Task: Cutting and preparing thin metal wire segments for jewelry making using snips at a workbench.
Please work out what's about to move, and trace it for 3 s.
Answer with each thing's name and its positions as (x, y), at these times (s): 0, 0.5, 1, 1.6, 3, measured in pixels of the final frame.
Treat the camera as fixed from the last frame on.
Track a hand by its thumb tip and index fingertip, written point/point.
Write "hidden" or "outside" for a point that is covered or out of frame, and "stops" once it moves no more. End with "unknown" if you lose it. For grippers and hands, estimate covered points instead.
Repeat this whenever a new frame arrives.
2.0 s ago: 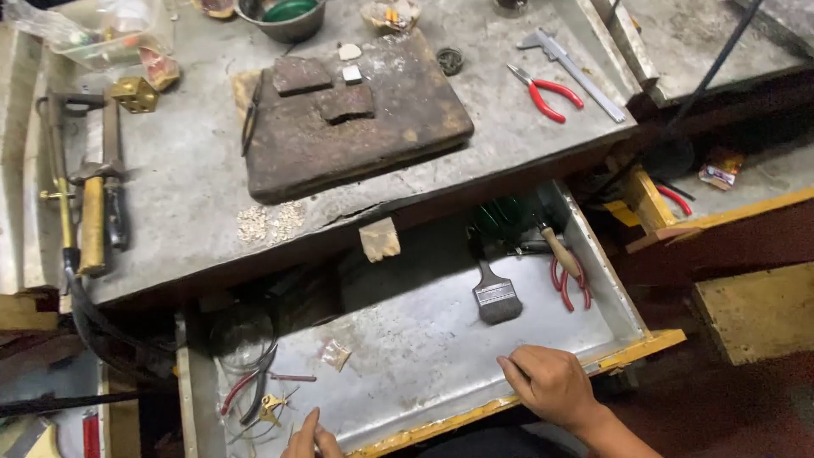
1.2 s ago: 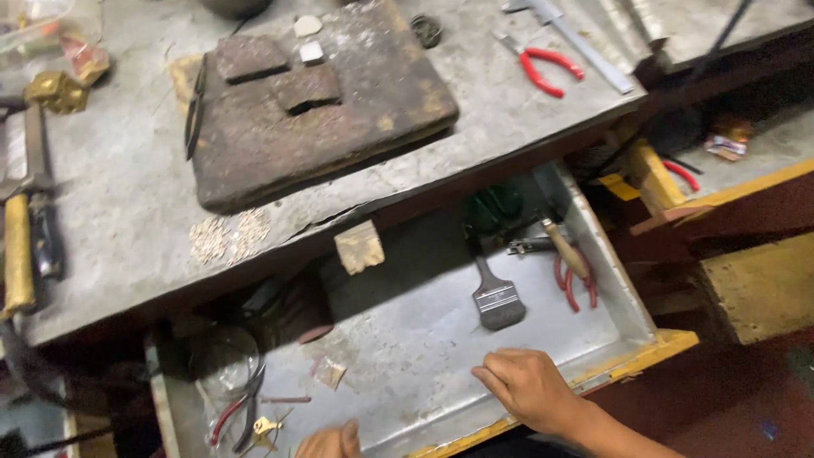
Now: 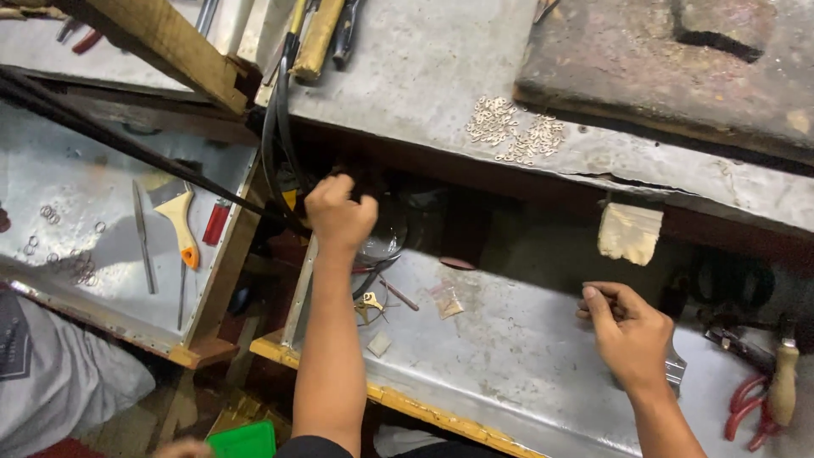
shallow wooden tool drawer: (572, 201) (572, 201) (572, 201) (572, 201) (548, 320)
left hand: (355, 202)/(344, 208) (391, 224)/(390, 227) (442, 253)/(437, 250) (408, 198)/(402, 215) (266, 253)/(273, 264)
right hand: (589, 290)/(587, 289) (589, 290)/(585, 289) (589, 293)/(586, 293) (716, 254)/(700, 256) (727, 414)/(792, 349)

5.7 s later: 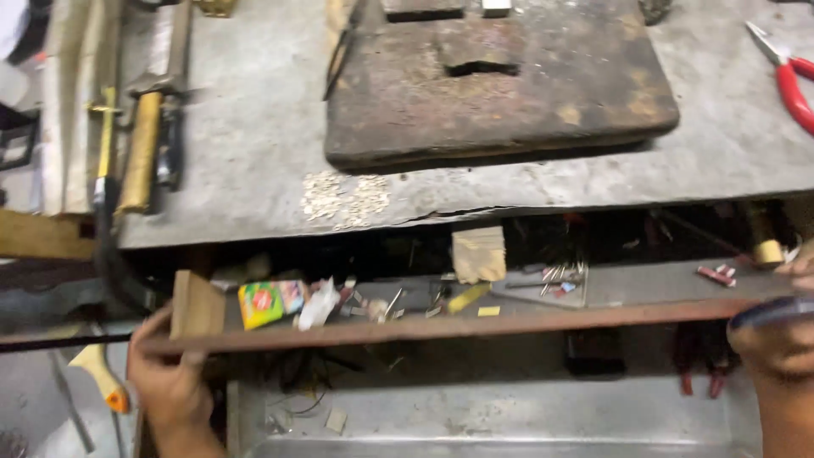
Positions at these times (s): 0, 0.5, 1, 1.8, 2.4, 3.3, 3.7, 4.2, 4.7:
small black plastic tray: (776, 313) (745, 173) (416, 380) (373, 329) (341, 299) (363, 248) (356, 252) (352, 254) (347, 253)
shallow wooden tool drawer: (464, 309) (451, 228) stops
left hand: (200, 349)/(167, 311) (200, 270)/(161, 268) (355, 401)/(423, 337) (316, 312)/(371, 281) (328, 282)/(336, 266) (364, 265)/(352, 229) (356, 264)/(354, 233) (350, 266)/(352, 238) (346, 266)/(350, 243)
right hand: (807, 264)/(800, 296) (791, 203)/(753, 208) (455, 374)/(448, 369) (454, 345)/(462, 345) (378, 327)/(363, 318) (385, 264)/(380, 198) (368, 282)/(343, 219) (384, 248)/(378, 175) (375, 244)/(362, 181)

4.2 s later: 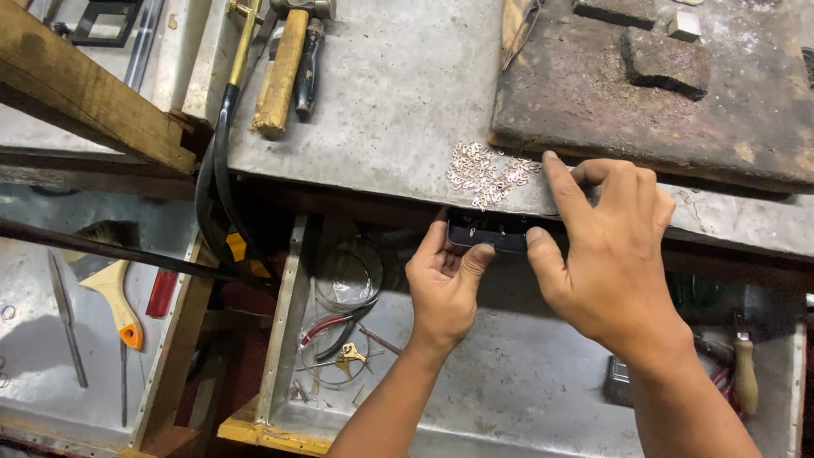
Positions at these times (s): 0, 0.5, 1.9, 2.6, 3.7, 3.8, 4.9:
small black plastic tray: (488, 233) (486, 231) (478, 229) (474, 229) (453, 229) (444, 234) (462, 232)
left hand: (491, 245)/(480, 217) (489, 244)/(480, 221) (480, 242)/(472, 214) (481, 243)/(472, 219) (473, 247)/(455, 207) (466, 250)/(451, 219) (474, 246)/(469, 226)
right hand: (534, 234)/(548, 160) (525, 228)/(527, 162) (544, 235)/(504, 190) (510, 217)/(517, 155) (477, 218)/(457, 160) (447, 204)/(443, 150) (507, 241)/(458, 214)

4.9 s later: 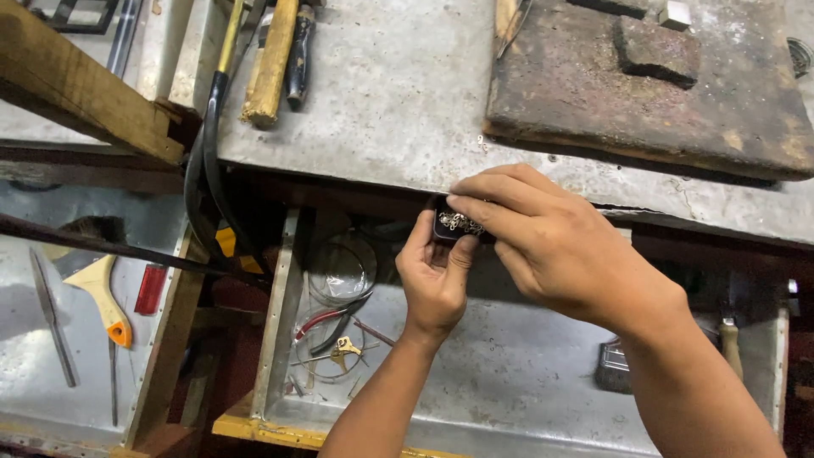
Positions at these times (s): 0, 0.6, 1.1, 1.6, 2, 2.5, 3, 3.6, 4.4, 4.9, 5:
small black plastic tray: (458, 223) (476, 224) (477, 225) (472, 221) (476, 221) (477, 223) (505, 249) (425, 288) (460, 292) stops
left hand: (471, 236)/(465, 217) (477, 235)/(459, 251) (476, 236)/(470, 226) (476, 235)/(470, 229) (476, 236)/(466, 204) (478, 235)/(454, 200) (517, 271)/(494, 224) (441, 302)/(417, 288) (470, 313)/(440, 284) (463, 283)/(477, 263) (447, 271)/(444, 256)
right hand: (504, 230)/(455, 204) (547, 132)/(554, 126) (541, 117)/(543, 122) (499, 154)/(475, 143) (517, 200)/(480, 198) (610, 163)/(613, 165) (638, 324)/(643, 334) (545, 318)/(547, 318) (541, 320)/(541, 319) (532, 325)/(531, 323) (530, 323)/(529, 323)

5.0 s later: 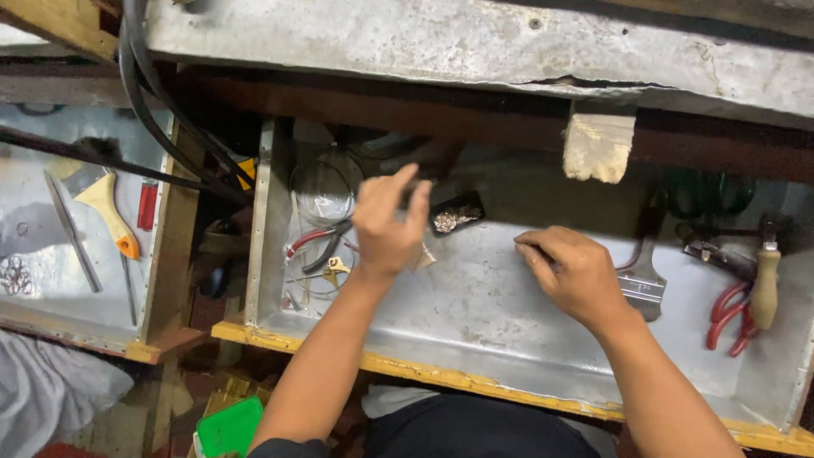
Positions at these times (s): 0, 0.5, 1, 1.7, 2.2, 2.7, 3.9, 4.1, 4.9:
small clear zip bag: (422, 256) (422, 256) (422, 256) (422, 256) (457, 238) (516, 226) (461, 187) (441, 183) (447, 186)
left hand: (424, 185)/(419, 167) (369, 184)/(365, 173) (400, 242)/(402, 239) (413, 248)/(405, 232) (455, 234)/(469, 231) (535, 225)/(517, 234) (486, 174)/(471, 183) (462, 166)/(445, 188) (416, 153)/(465, 180)
right hand: (520, 244)/(519, 244) (487, 276)/(492, 275) (495, 277)/(498, 274) (540, 241)/(532, 241) (553, 242)/(548, 233) (574, 237)/(593, 224) (531, 251)/(526, 245) (524, 252)/(521, 248) (511, 258)/(510, 255)

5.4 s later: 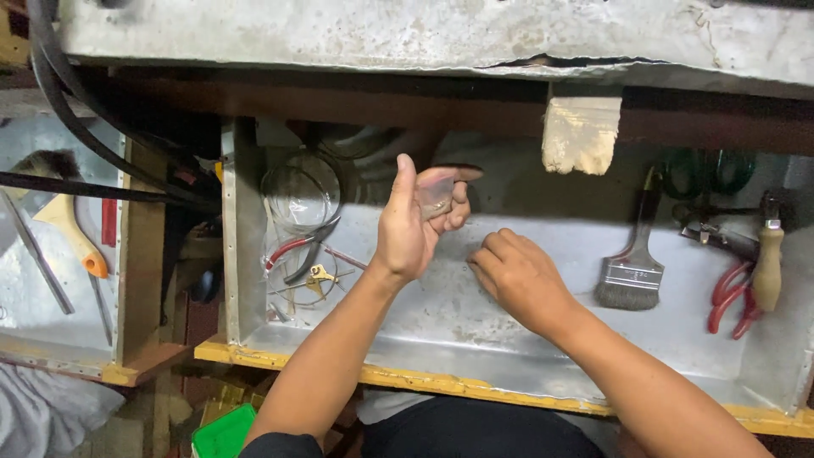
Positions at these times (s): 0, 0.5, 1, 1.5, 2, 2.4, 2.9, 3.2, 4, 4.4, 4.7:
small clear zip bag: (435, 197) (441, 196) (481, 235) (479, 225) (512, 226) (521, 231) (525, 238) (520, 239) (523, 236) (520, 236) (525, 229)
left hand: (398, 156)/(470, 177) (425, 165)/(464, 179) (478, 217)/(495, 232) (496, 237)/(490, 213) (509, 234)/(517, 228) (511, 230)/(506, 228) (521, 242)/(523, 240) (518, 235)/(518, 236) (521, 232)/(519, 236) (519, 237)/(516, 247) (530, 237)/(515, 241)
right hand: (475, 262)/(482, 265) (487, 245)/(487, 245) (537, 223)/(531, 228) (529, 219)/(526, 218) (535, 232)/(545, 216) (536, 233)/(550, 212) (526, 240)/(539, 222) (520, 245)/(533, 230) (524, 240)/(538, 221) (523, 241)/(538, 225) (525, 236)/(540, 231)

